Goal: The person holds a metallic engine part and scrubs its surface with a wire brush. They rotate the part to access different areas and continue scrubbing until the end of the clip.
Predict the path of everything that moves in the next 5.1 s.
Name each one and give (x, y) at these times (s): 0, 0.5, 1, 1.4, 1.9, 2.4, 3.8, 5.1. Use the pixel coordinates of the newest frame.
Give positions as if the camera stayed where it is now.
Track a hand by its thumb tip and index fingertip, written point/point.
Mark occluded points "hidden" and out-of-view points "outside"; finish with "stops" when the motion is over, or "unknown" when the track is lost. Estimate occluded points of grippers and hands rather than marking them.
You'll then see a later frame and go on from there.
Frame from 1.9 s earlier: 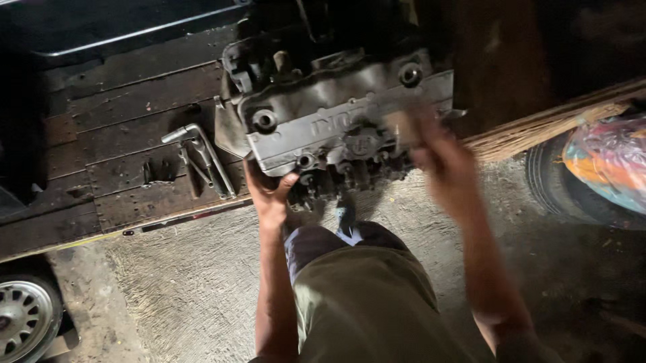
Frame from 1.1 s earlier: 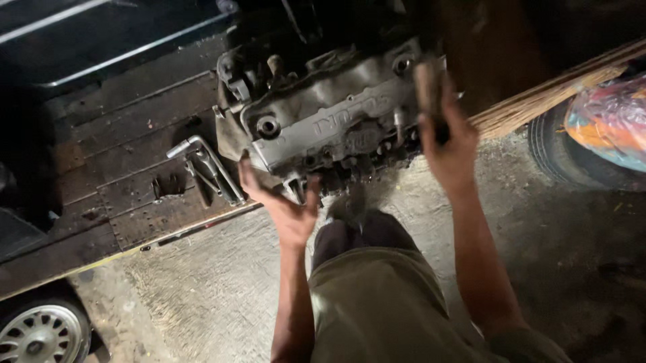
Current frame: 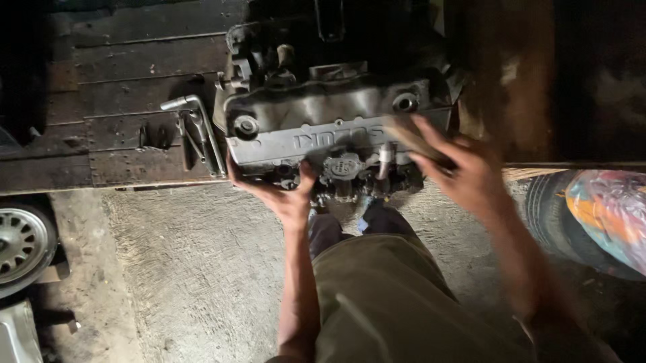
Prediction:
wooden-handled wire brush: (416, 143) (421, 131) (459, 124) (465, 130) (426, 130) (496, 130) (393, 142) (395, 133)
silver Suzuki valve cover: (331, 131) (333, 129) (333, 128) (331, 129) (333, 128) (332, 126) (316, 131) (314, 126)
left hand: (305, 159)/(230, 154) (307, 156)/(233, 151) (308, 155)/(234, 153) (307, 159)/(232, 155) (306, 159)/(231, 157) (303, 161)/(230, 158) (297, 161)/(215, 156) (291, 159)/(211, 160)
right hand: (412, 157)/(416, 122) (414, 147)/(426, 110) (447, 138)/(476, 106) (456, 140)/(484, 110) (416, 152)/(430, 126) (484, 142)/(502, 117) (395, 152)/(411, 128) (400, 145)/(414, 124)

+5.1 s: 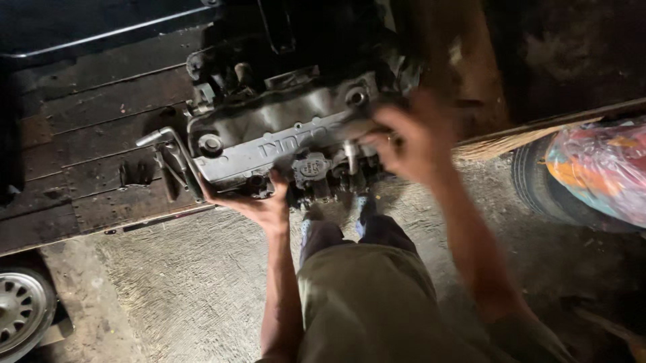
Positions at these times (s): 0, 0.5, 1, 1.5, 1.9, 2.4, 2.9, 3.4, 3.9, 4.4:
wooden-handled wire brush: (363, 127) (400, 115) (409, 121) (416, 134) (377, 134) (389, 120) (384, 136) (363, 120) (369, 114) (427, 106)
silver Suzuki valve cover: (291, 135) (291, 135) (293, 135) (297, 136) (297, 138) (295, 136) (298, 131) (294, 117) (297, 116) (300, 118)
left hand: (274, 167)/(198, 178) (273, 167)/(200, 177) (273, 167)/(201, 176) (276, 167)/(204, 173) (277, 168)/(204, 176) (278, 165)/(203, 178) (277, 162)/(201, 184) (292, 167)/(213, 189) (280, 168)/(213, 182) (326, 173)/(284, 173)
right hand: (369, 137)/(379, 117) (387, 120)/(403, 105) (407, 127)/(423, 106) (408, 146)/(419, 118) (386, 149)/(382, 120) (395, 134)/(393, 106) (384, 150)/(381, 123) (362, 132)/(363, 102) (366, 129)/(374, 101) (413, 116)/(426, 95)

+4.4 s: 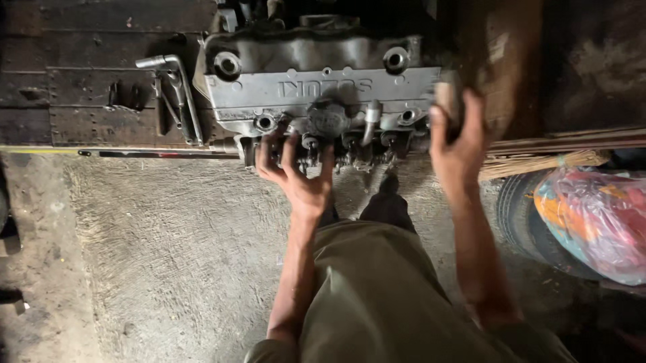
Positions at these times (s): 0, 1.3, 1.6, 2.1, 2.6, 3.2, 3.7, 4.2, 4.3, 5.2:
wooden-handled wire brush: (448, 106) (465, 135) (460, 146) (455, 145) (430, 157) (454, 137) (425, 132) (403, 145) (407, 144) (374, 178)
silver Suzuki valve cover: (321, 85) (330, 89) (325, 85) (323, 85) (317, 85) (320, 79) (318, 78) (331, 76) (334, 79) (348, 83)
left hand: (331, 149)/(291, 137) (333, 132)/(244, 119) (328, 135)/(239, 116) (325, 139)/(237, 124) (320, 136)/(233, 120) (321, 136)/(236, 119) (323, 139)/(238, 121) (327, 136)/(240, 118) (328, 135)/(241, 119) (354, 206)/(341, 177)
right hand: (432, 112)/(450, 95) (456, 134)/(472, 124) (443, 150)/(462, 138) (443, 147)/(462, 137) (420, 161)/(437, 148) (442, 138)/(459, 131) (415, 139)/(428, 133) (392, 153)/(416, 125) (396, 147)/(413, 125) (374, 196)/(377, 182)

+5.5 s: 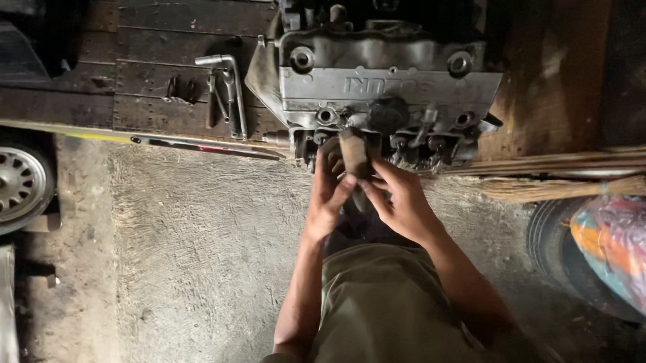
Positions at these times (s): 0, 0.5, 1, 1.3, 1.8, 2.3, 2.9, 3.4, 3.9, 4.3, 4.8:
wooden-handled wire brush: (355, 161) (197, 121) (173, 75) (170, 79) (174, 82) (169, 78) (172, 86) (166, 79) (163, 76) (158, 76) (107, 76)
silver Suzuki valve cover: (386, 85) (386, 85) (361, 100) (359, 106) (356, 109) (349, 106) (336, 104) (330, 99) (317, 102) (304, 97) (292, 92)
left hand: (355, 175)/(341, 140) (218, 131)/(177, 99) (209, 99)/(178, 43) (206, 105)/(178, 42) (208, 107)/(181, 47) (208, 107)/(181, 49) (213, 111)/(173, 42) (203, 104)/(175, 38) (204, 105)/(172, 41) (198, 100)/(170, 40) (143, 78)/(135, 59)
right hand: (361, 182)/(360, 156) (320, 122)/(344, 103) (275, 113)/(310, 101) (277, 123)/(310, 106) (274, 113)/(313, 119) (282, 123)/(317, 118) (280, 146)/(317, 123) (282, 142)/(309, 107) (273, 137)/(301, 105) (269, 134)/(293, 101) (283, 153)/(303, 142)

